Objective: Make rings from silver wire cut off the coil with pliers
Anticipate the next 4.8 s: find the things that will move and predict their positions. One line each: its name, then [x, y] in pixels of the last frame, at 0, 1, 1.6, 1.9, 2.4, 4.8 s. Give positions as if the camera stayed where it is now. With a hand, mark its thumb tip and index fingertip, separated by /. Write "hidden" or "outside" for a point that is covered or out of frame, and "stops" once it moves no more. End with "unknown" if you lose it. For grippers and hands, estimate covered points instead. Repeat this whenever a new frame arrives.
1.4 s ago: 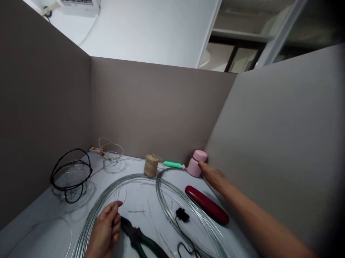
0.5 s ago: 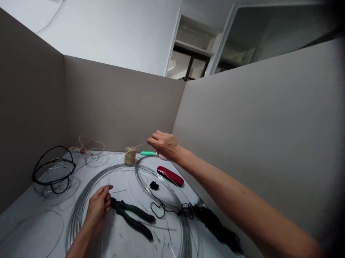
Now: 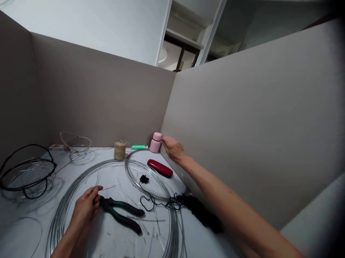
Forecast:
bundle of cut silver wires: [98, 183] [80, 182] [157, 177] [169, 192] [180, 196] hidden
long silver wire strand: hidden hidden hidden [210, 174] [230, 120] [166, 204]
left hand: [101, 186]/[102, 187] [93, 184]/[91, 190] [154, 176]/[154, 183] [165, 194]/[164, 195] [172, 197]/[170, 198] unknown
right hand: [162, 142]/[162, 142] [102, 213]/[97, 198] [201, 153]/[195, 151] [210, 140]/[202, 138] [228, 129]/[223, 125] [176, 199]/[174, 202]

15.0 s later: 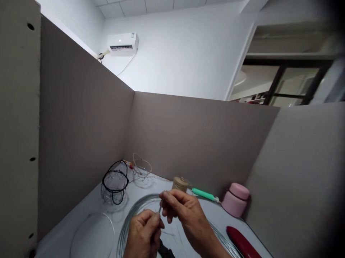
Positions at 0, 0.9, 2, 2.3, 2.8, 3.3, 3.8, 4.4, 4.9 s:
bundle of cut silver wires: [160, 209] [164, 209] [163, 210] [162, 208] [161, 209] [162, 208] [168, 218] [165, 228] [168, 232]
left hand: [160, 210]/[161, 228] [163, 215]/[166, 229] [163, 214]/[166, 226] [162, 212]/[165, 224] [163, 213]/[164, 226] [165, 216]/[164, 223] [173, 229]/[172, 236] [171, 252]/outside outside
right hand: [163, 191]/[160, 201] [174, 192]/[165, 186] [167, 197]/[162, 195] [167, 196]/[161, 191] [163, 199]/[160, 206] [167, 177]/[167, 182] [166, 177]/[167, 183] [158, 176]/[162, 182] [156, 170]/[156, 176]

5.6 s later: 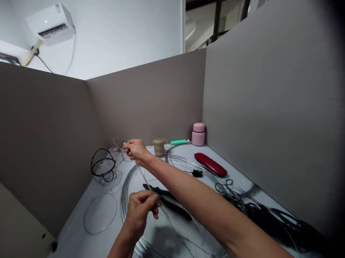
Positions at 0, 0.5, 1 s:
left hand: [157, 195]/[160, 205] [156, 203]/[156, 204] [162, 197]/[161, 198]

